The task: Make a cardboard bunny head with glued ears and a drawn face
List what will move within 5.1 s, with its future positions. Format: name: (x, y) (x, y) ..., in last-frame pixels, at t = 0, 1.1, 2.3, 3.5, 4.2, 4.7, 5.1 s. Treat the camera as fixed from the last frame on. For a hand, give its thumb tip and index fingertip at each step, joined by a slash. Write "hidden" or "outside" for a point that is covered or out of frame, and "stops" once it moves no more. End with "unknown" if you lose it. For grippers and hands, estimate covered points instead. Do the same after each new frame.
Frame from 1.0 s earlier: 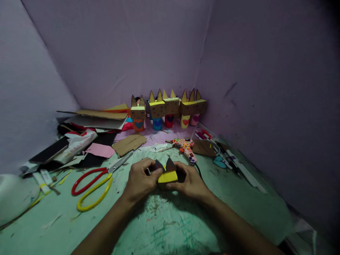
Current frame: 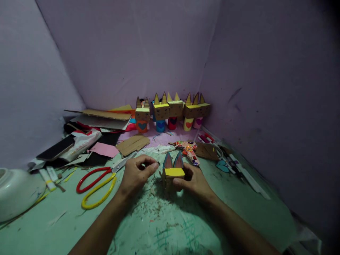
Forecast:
cardboard bunny head with yellow top and pink-blue ears: (174, 177) (176, 174) (184, 170) hidden (182, 178) stops
scissors with red and yellow handles: (108, 176) (108, 176) (156, 179) (165, 185) stops
left hand: (158, 164)/(157, 166) (151, 158)/(153, 159) (151, 191)/(158, 165) (159, 197)/(162, 169) (158, 197)/(162, 171) (156, 196)/(161, 170) (155, 196)/(161, 171)
right hand: (172, 182)/(171, 171) (176, 177)/(173, 167) (188, 175)/(180, 161) unknown

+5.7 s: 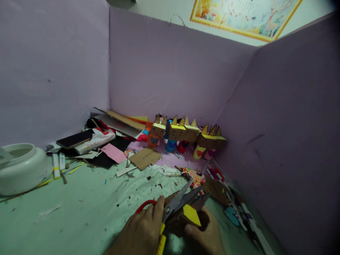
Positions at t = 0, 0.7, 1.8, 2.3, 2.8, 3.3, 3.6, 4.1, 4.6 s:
cardboard bunny head with yellow top and pink-blue ears: (186, 217) (185, 214) (174, 204) (175, 209) (174, 208) (175, 209) (173, 204) (174, 199) (173, 199)
scissors with red and yellow handles: (164, 218) (160, 215) (111, 174) stops
left hand: (148, 224)/(163, 197) (154, 220)/(166, 204) (165, 190)/(164, 182) (171, 193)/(171, 188) (170, 193)/(170, 196) (171, 194)/(171, 187) (168, 217)/(170, 192) (175, 210)/(172, 199) (173, 207)/(169, 206)
right hand: (187, 228)/(181, 204) (188, 223)/(181, 201) (170, 217)/(173, 191) (190, 196)/(187, 188) (181, 196)/(180, 196) (183, 198)/(184, 188) (171, 217)/(174, 186) (173, 214)/(170, 198) (173, 209)/(169, 193)

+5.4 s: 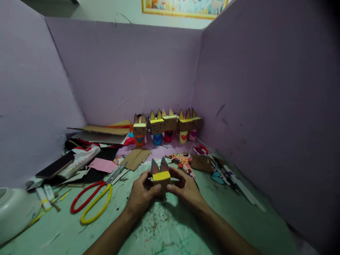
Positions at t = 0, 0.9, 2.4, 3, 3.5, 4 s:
cardboard bunny head with yellow top and pink-blue ears: (161, 179) (164, 183) (185, 167) (176, 174) (165, 155) (157, 151)
left hand: (163, 184)/(160, 172) (165, 194)/(162, 170) (167, 230)/(172, 205) (170, 236)/(178, 236) (146, 181)/(154, 178) (146, 186)/(154, 188)
right hand: (166, 186)/(166, 168) (166, 191)/(165, 173) (189, 170)/(187, 166) (178, 179)/(179, 170) (166, 159)/(167, 149) (157, 149)/(158, 145)

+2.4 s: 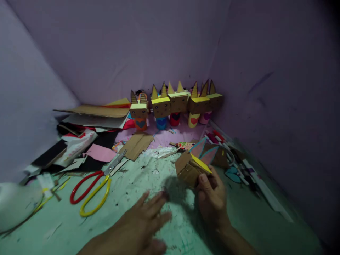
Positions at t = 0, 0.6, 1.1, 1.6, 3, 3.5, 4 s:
cardboard bunny head with yellow top and pink-blue ears: (193, 167) (181, 177) (168, 149) (159, 139) stops
left hand: (168, 234)/(175, 205) outside/(180, 253) (145, 178)/(154, 175) (146, 182)/(155, 183) (144, 145)/(141, 134) unknown
right hand: (199, 173)/(196, 163) (184, 185)/(186, 169) (169, 153)/(171, 140) (159, 136)/(160, 131) (285, 187)/(265, 183) (269, 178)/(260, 183) (275, 194)/(265, 197)

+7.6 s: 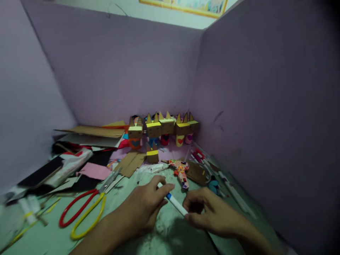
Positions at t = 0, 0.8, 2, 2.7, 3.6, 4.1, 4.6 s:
cardboard bunny head with yellow top and pink-blue ears: (152, 157) (152, 157) (152, 157) (161, 186) (160, 185) (160, 198) (162, 187)
white marker with blue tip: (175, 203) (222, 215) (208, 162) (178, 180) (174, 186) (177, 204) (180, 192)
small white marker cap: (161, 186) (113, 195) (126, 192) stops
left hand: (157, 196)/(170, 184) (112, 198)/(117, 197) (151, 162)/(151, 150) (163, 196)/(160, 178) (160, 196)/(155, 175) (155, 198)/(152, 184) (161, 200)/(160, 181)
right hand: (191, 217)/(188, 218) (210, 218)/(225, 226) (201, 155)/(201, 172) (162, 187)/(159, 182) (159, 196)/(161, 178) (169, 195)/(166, 194) (162, 198)/(163, 180)

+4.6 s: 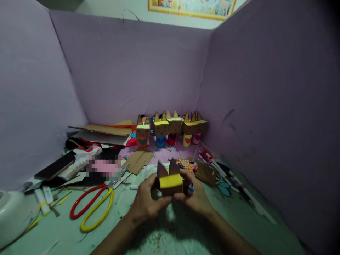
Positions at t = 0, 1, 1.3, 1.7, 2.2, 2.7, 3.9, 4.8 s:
white marker with blue tip: (191, 188) (186, 181) (205, 178) (197, 169) (193, 179) (193, 180) (186, 184) (193, 186)
left hand: (171, 195)/(169, 177) (166, 180)/(167, 176) (170, 188)/(166, 181) (171, 187)/(164, 183) (170, 188)/(167, 179) (173, 198)/(171, 179) (173, 194)/(170, 178) (171, 187)/(169, 179)
right hand: (172, 194)/(172, 176) (169, 184)/(167, 183) (193, 167)/(187, 165) (198, 166)/(196, 156) (180, 176)/(187, 169) (177, 180)/(186, 171) (171, 188)/(177, 176) (177, 181)/(176, 180)

